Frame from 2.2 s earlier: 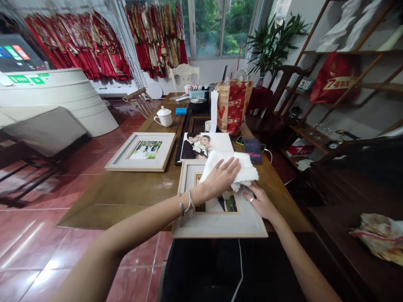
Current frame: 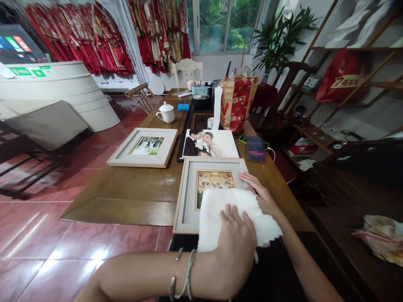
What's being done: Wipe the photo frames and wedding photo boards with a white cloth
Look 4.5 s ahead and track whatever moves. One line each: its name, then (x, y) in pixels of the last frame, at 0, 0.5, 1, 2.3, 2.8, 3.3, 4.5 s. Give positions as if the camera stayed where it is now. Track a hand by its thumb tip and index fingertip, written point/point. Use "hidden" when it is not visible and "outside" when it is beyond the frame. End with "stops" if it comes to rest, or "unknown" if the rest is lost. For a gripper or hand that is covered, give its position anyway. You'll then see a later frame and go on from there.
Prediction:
white cloth: (236, 220) (194, 168) (195, 203) (202, 175) (202, 180) (205, 202) (227, 218)
left hand: (245, 238)/(247, 213) (197, 179)/(207, 162) (199, 224)/(210, 199) (206, 186)/(214, 171) (207, 195)/(216, 180) (201, 217)/(222, 195) (247, 237)/(254, 222)

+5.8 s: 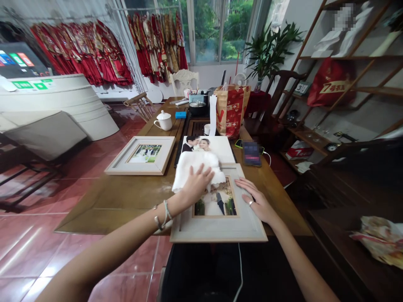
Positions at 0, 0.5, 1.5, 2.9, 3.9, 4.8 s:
white cloth: (198, 171) (194, 188) (203, 205) (212, 184) (193, 205) (198, 182)
left hand: (199, 183)/(215, 174) (198, 200)/(213, 186) (204, 228)/(219, 201) (211, 193)/(225, 181) (198, 217)/(204, 202) (203, 192)/(211, 179)

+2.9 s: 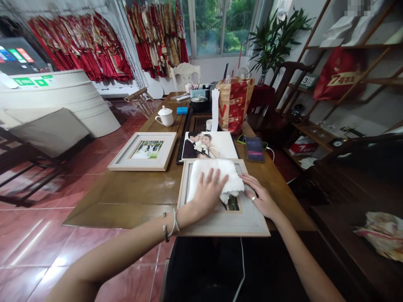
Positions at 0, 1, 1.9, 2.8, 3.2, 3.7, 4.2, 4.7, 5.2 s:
white cloth: (214, 180) (196, 200) (200, 178) (208, 177) (216, 175) (196, 189) (219, 205) (224, 195) (194, 186)
left hand: (214, 188)/(227, 176) (200, 212)/(207, 198) (205, 188)/(213, 174) (208, 188)/(216, 176) (215, 188)/(226, 176) (197, 202)/(206, 186) (218, 228)/(226, 205) (231, 205)/(231, 191) (199, 194)/(202, 186)

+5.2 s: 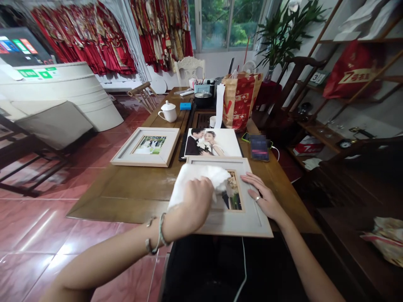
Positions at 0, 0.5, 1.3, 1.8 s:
white cloth: (196, 184) (222, 207) (184, 195) (133, 196)
left hand: (201, 192)/(205, 184) (229, 226)/(230, 210) (177, 208)/(198, 193) (128, 218)/(146, 191)

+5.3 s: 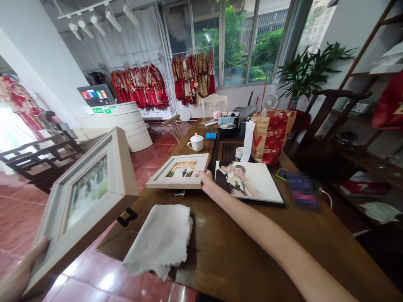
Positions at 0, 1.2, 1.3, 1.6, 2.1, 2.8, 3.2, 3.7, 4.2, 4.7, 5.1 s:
white cloth: (160, 239) (160, 239) (160, 239) (160, 239) (160, 239) (164, 237) (202, 239) (255, 264) (328, 258) (302, 226) (305, 228)
wooden frame with green lawn wedding photo: hidden hidden (207, 248) (261, 273) (255, 268) (251, 261) (268, 297) (268, 297) (252, 260) (256, 254) (257, 259)
right hand: (197, 166)/(198, 166) (230, 185)/(217, 180) (273, 241)/(257, 213) (311, 285)/(307, 266) (299, 271)/(304, 279) (297, 265)/(292, 256) (299, 277)/(299, 237) outside/(249, 254) (360, 270)/(341, 259) (319, 232)/(313, 223) (322, 235)/(316, 223)

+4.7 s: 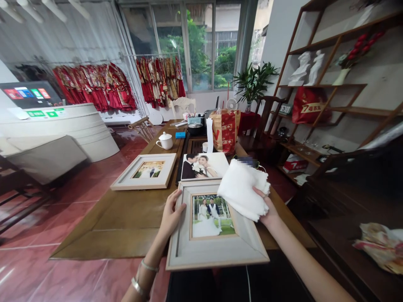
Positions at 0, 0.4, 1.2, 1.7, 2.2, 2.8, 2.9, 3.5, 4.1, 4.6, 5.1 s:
white cloth: (244, 190) (245, 191) (251, 190) (243, 179) (230, 220) (226, 201) (220, 228) (225, 203) (218, 219) (217, 224) (227, 204)
left hand: (184, 203)/(182, 192) (183, 209)/(187, 194) (184, 211)/(189, 197) (183, 214)/(188, 197) (182, 212)/(189, 198) (183, 214)/(191, 199) (183, 213)/(191, 198) (184, 215)/(190, 202) (185, 220)/(196, 211) (184, 216)/(194, 207) (186, 214)/(194, 203)
right hand: (251, 189)/(248, 185) (252, 190)/(250, 185) (258, 190)/(258, 186) (246, 193)/(245, 177) (250, 237)/(224, 217) (240, 219)/(221, 203) (244, 243)/(221, 225) (238, 218)/(223, 202) (240, 232)/(224, 215) (238, 242)/(220, 223) (240, 218)/(223, 201)

